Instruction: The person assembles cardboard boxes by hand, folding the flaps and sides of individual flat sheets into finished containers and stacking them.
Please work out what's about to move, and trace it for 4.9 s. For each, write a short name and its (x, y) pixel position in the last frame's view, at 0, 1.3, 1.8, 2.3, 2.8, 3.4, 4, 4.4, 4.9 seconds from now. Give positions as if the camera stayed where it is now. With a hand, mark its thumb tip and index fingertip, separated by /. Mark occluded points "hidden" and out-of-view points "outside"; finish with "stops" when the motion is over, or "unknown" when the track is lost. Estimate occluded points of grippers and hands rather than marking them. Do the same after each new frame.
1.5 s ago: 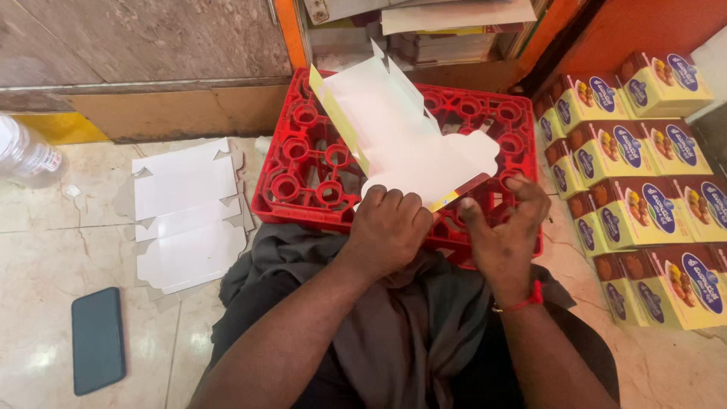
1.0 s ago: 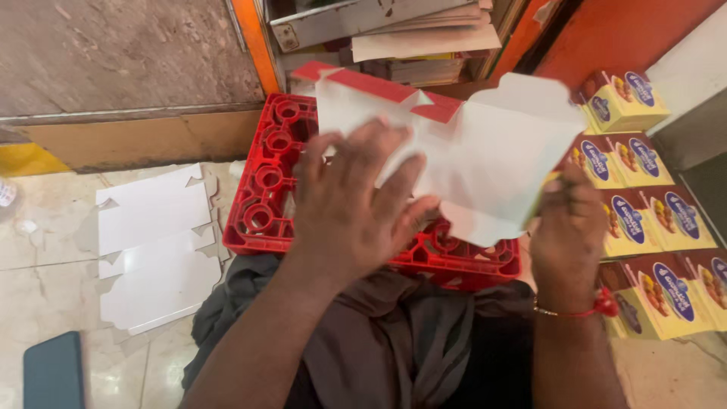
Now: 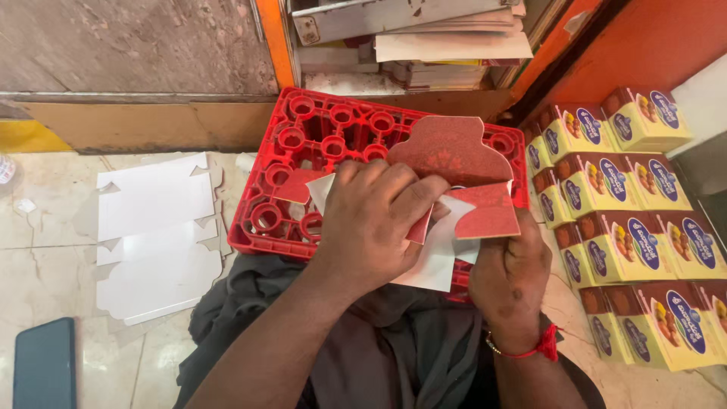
yellow and maroon cardboard sweet box: (449, 204) (459, 212) (553, 199) (524, 200) (466, 187) (473, 210) (488, 215) (469, 190) (442, 161)
left hand: (437, 213)/(443, 187) (459, 248)/(464, 217) (517, 285)/(499, 251) (450, 217)/(462, 207) (473, 258)/(476, 241) (509, 291)/(500, 271) (430, 186)/(396, 149) (387, 160)/(351, 125) (436, 199)/(407, 145)
right hand: (492, 219)/(488, 208) (509, 237)/(506, 223) (636, 188)/(613, 179) (567, 204)/(568, 196) (481, 248)/(503, 220) (590, 210)/(595, 194) (597, 283)/(559, 227) (523, 231)/(508, 193) (555, 221)/(561, 213)

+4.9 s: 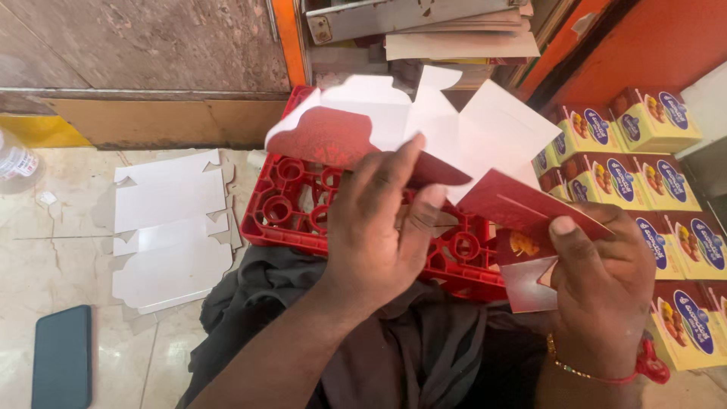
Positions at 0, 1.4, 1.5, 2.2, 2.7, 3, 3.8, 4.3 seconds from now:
yellow and maroon cardboard sweet box: (449, 159) (442, 160) (442, 160) (446, 185) (432, 210) (436, 216) (439, 259) (438, 281)
left hand: (442, 194)/(415, 141) (468, 233)/(458, 205) (467, 233)/(459, 205) (465, 277)/(443, 253) (469, 281)/(451, 227) (414, 266)/(395, 233) (440, 223)/(429, 181) (435, 204)/(436, 198)
right hand: (559, 220)/(564, 212) (517, 213)/(512, 216) (516, 214)/(512, 216) (534, 195)/(550, 185) (491, 214)/(503, 204) (501, 221)/(508, 199) (531, 213)/(535, 209) (509, 238)/(505, 231)

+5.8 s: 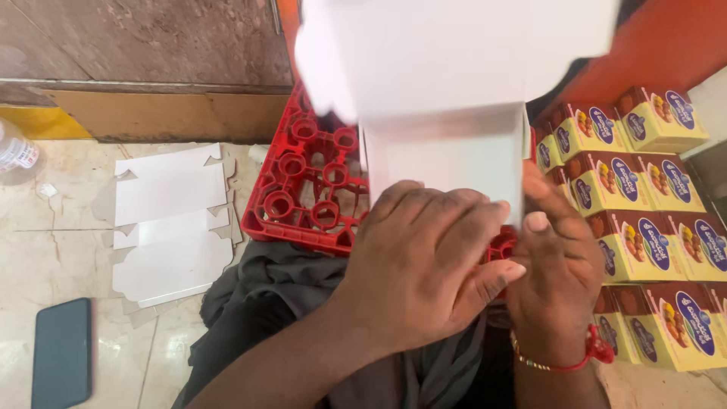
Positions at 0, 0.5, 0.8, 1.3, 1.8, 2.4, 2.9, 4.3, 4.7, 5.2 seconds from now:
yellow and maroon cardboard sweet box: (443, 114) (515, 124) (526, 127) (533, 148) (516, 153) (540, 141) (526, 147) (435, 136) (446, 141) (440, 137)
left hand: (516, 270)/(496, 212) (466, 226)/(487, 203) (464, 223)/(477, 190) (449, 192)/(441, 180) (448, 200)/(440, 180) (446, 221)/(458, 185) (365, 142)/(357, 123) (423, 192)/(394, 152) (432, 203)/(400, 152) (439, 195)/(408, 159)
right hand: (529, 217)/(526, 185) (493, 205)/(506, 170) (492, 201)/(500, 176) (533, 192)/(516, 184) (486, 196)/(482, 181) (472, 208)/(503, 186) (531, 232)/(540, 165) (451, 209)/(460, 206) (453, 209)/(458, 208) (439, 218)/(441, 207)

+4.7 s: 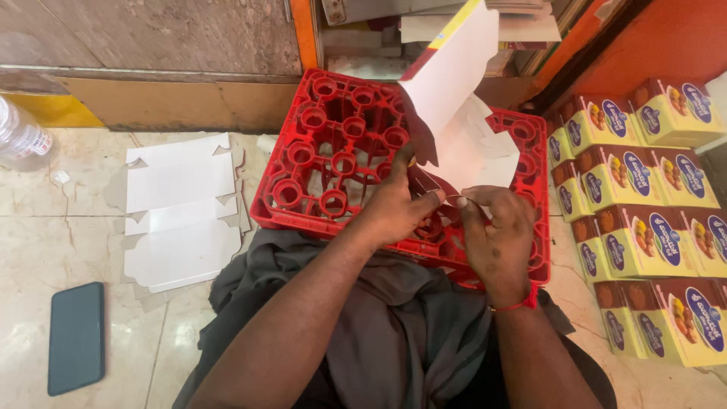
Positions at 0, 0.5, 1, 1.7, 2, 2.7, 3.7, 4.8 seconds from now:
yellow and maroon cardboard sweet box: (457, 131) (450, 126) (428, 134) (461, 145) (465, 136) (468, 145) (505, 147) (455, 186)
left hand: (442, 194)/(409, 142) (449, 185)/(417, 149) (432, 172)/(384, 135) (443, 182)/(427, 154) (455, 199)/(447, 172) (435, 178)/(427, 158) (474, 213)/(457, 171) (457, 194)/(420, 134)
right hand: (463, 200)/(468, 199) (449, 209)/(450, 197) (471, 189)/(493, 182) (471, 196)/(514, 164) (485, 194)/(520, 172) (461, 204)/(503, 183) (463, 198)/(501, 158) (434, 214)/(455, 178)

